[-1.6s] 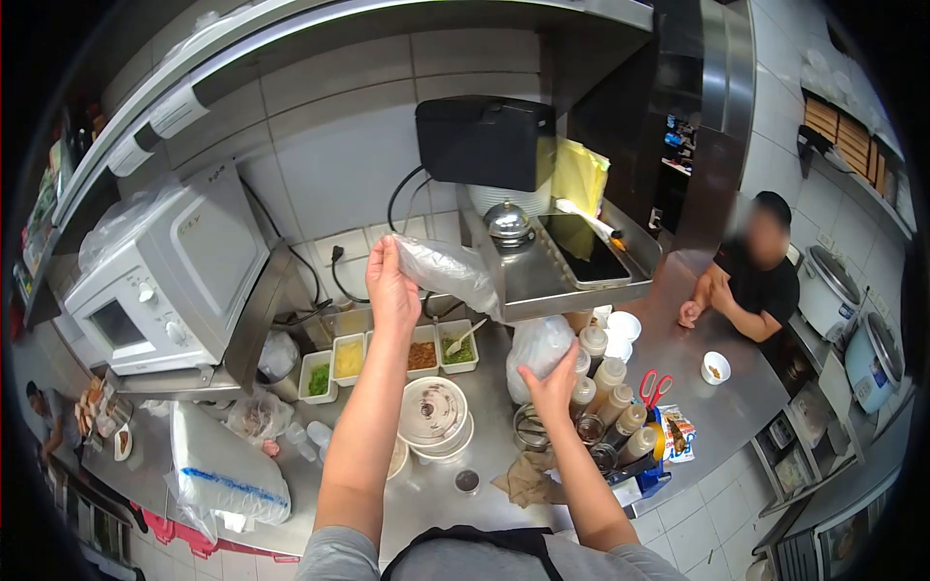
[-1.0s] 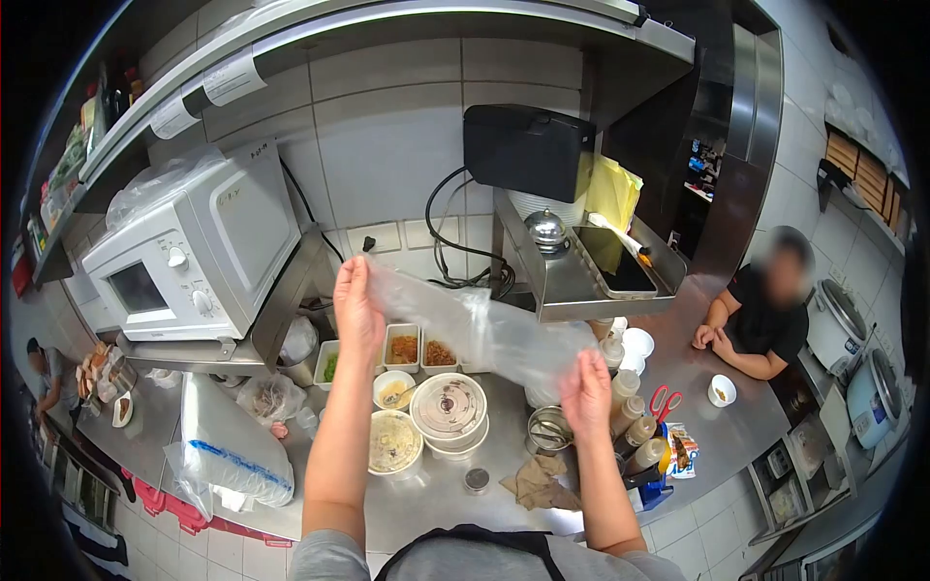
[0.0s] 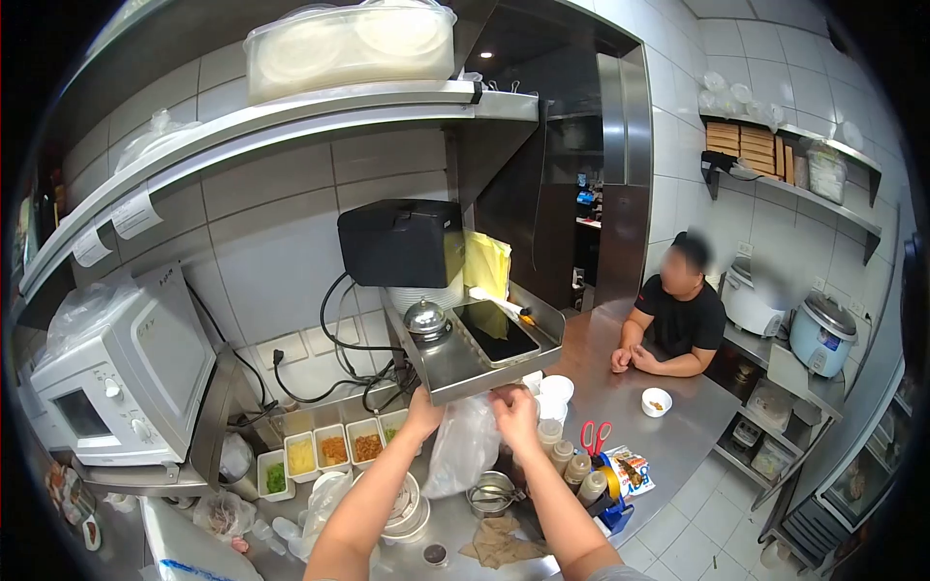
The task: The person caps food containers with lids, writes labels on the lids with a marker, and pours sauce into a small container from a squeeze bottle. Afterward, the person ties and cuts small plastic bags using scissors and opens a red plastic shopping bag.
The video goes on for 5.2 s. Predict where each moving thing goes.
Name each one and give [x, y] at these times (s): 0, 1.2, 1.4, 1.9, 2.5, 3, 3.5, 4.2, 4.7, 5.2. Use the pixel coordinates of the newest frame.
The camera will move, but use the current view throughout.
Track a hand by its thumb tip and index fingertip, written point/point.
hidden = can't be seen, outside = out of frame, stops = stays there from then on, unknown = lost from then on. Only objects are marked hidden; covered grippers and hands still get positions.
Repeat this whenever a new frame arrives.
small clear plastic bag: [320, 511] [320, 511] [320, 511] [299, 543] [393, 574] [440, 580] [438, 567] outside [434, 580] [437, 558]
small cup of dark sauce: [434, 555] [434, 555] [434, 555] [435, 565] [438, 572] [442, 580] [440, 576] [440, 579] [439, 580] hidden
left hand: [454, 395]/[454, 386] [336, 477]/[338, 475] [307, 564]/[311, 551] [283, 563]/[278, 543] [387, 564]/[403, 538] [419, 570]/[437, 545] outside outside/[451, 567] outside/[441, 569] [445, 576]/[450, 576]
right hand: [493, 395]/[495, 396] [461, 509]/[459, 502] [449, 539]/[450, 533] [432, 565]/[429, 552] [434, 561]/[412, 561] [428, 572]/[417, 576] [476, 571]/[462, 554] [440, 580]/[431, 569] [468, 565]/[455, 545] [409, 542]/[426, 559]

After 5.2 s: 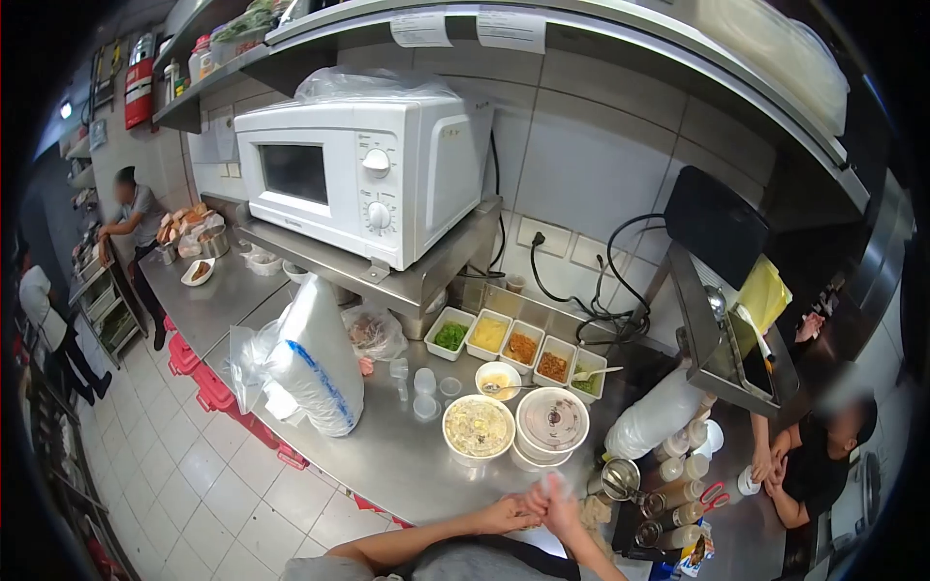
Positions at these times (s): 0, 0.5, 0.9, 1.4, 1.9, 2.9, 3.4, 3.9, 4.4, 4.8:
small clear plastic bag: [545, 501] [591, 490] [558, 499] [538, 487] [522, 503] [513, 499] [512, 500] [505, 496] [540, 505] [571, 512]
left hand: [536, 521]/[535, 522] [576, 518]/[572, 514] [548, 513]/[546, 498] [529, 478]/[536, 457] [516, 506]/[531, 483] [519, 493]/[522, 490] [514, 495]/[515, 492] [519, 502]/[523, 489] [530, 509]/[536, 505] [574, 522]/[581, 519]
right hand: [549, 474]/[545, 498] [633, 433]/[611, 464] [566, 454]/[565, 464] [547, 484]/[552, 493] [526, 502]/[525, 494] [525, 496]/[527, 489] [519, 494]/[520, 490] [520, 493]/[514, 497] [537, 512]/[533, 507] [594, 513]/[583, 515]

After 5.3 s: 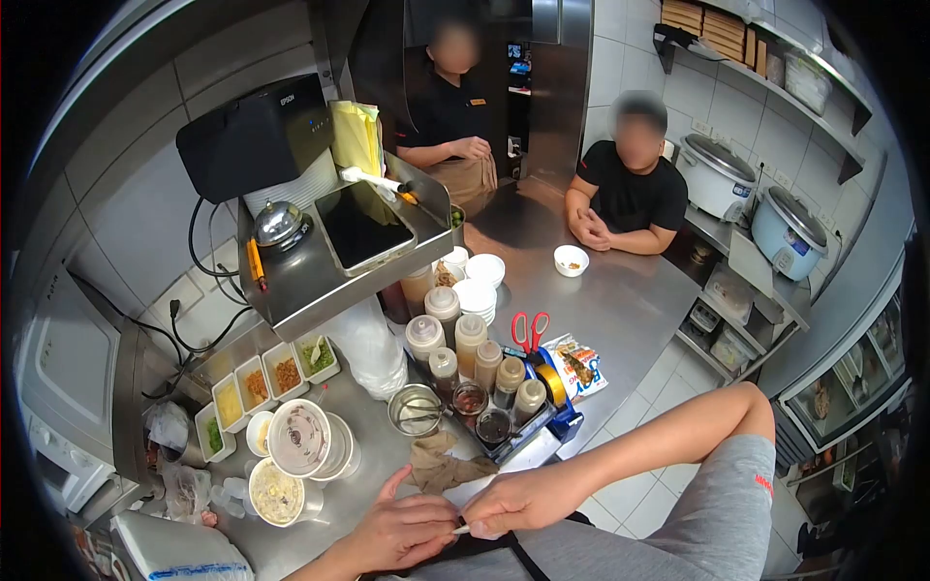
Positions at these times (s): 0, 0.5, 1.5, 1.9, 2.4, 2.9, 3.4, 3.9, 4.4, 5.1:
small clear plastic bag: [461, 529] [369, 515] [368, 507] [367, 513] [358, 502] stops
small cup of dark sauce: hidden [372, 518] [370, 517] [367, 516] [360, 504] stops
red-handled scissors: [529, 338] [525, 334] [437, 538] [396, 527] [397, 480] stops
left hand: [449, 536]/[455, 532] [376, 512]/[376, 511] [360, 498]/[355, 487] [370, 501]/[367, 491] [397, 530]/[397, 517] outside/[462, 572] [487, 541]/[483, 537] [480, 563]/[473, 551] outside outside
right hand: [475, 535]/[490, 533] [526, 337]/[524, 314] [457, 570]/[444, 531] [404, 552]/[394, 521] [404, 519]/[409, 507] [420, 479]/[420, 469] [449, 475]/[450, 469] [446, 483]/[450, 476] outside [329, 565]/[324, 558]

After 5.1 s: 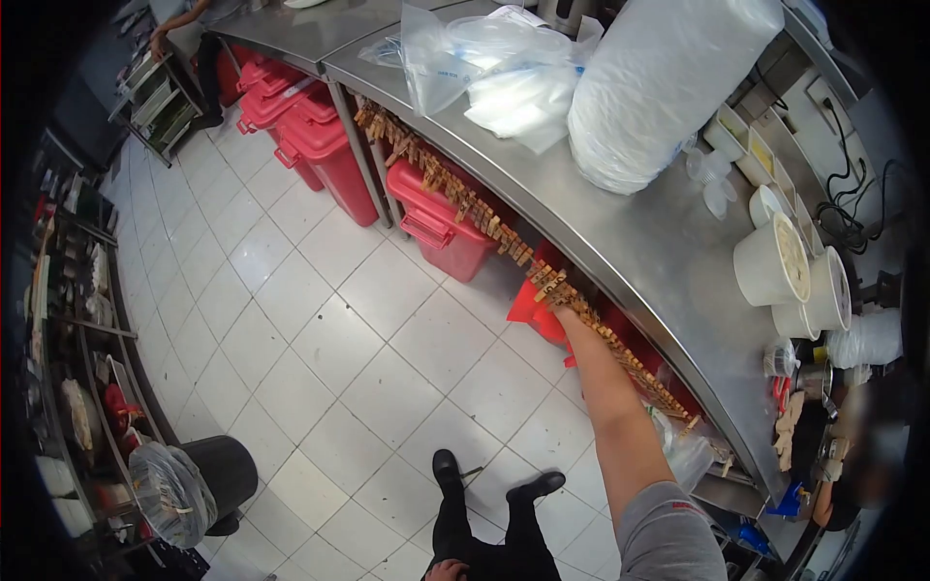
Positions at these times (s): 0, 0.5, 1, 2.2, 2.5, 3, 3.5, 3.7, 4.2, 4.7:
red shopping bag: [541, 302] [548, 310] [555, 383] outside outside outside outside outside [575, 518] [664, 555]
left hand: [471, 575]/[465, 562] [472, 571]/[465, 557] [464, 507]/[460, 493] outside outside outside/[621, 580] outside outside [431, 549]/[428, 545] [620, 556]/[661, 516]
right hand: [553, 287]/[558, 279] [578, 293]/[577, 284] [508, 462]/[499, 459] outside outside/[627, 565] outside/[625, 566] [629, 562]/[608, 554] outside [679, 465]/[679, 458] [665, 558]/[669, 553]

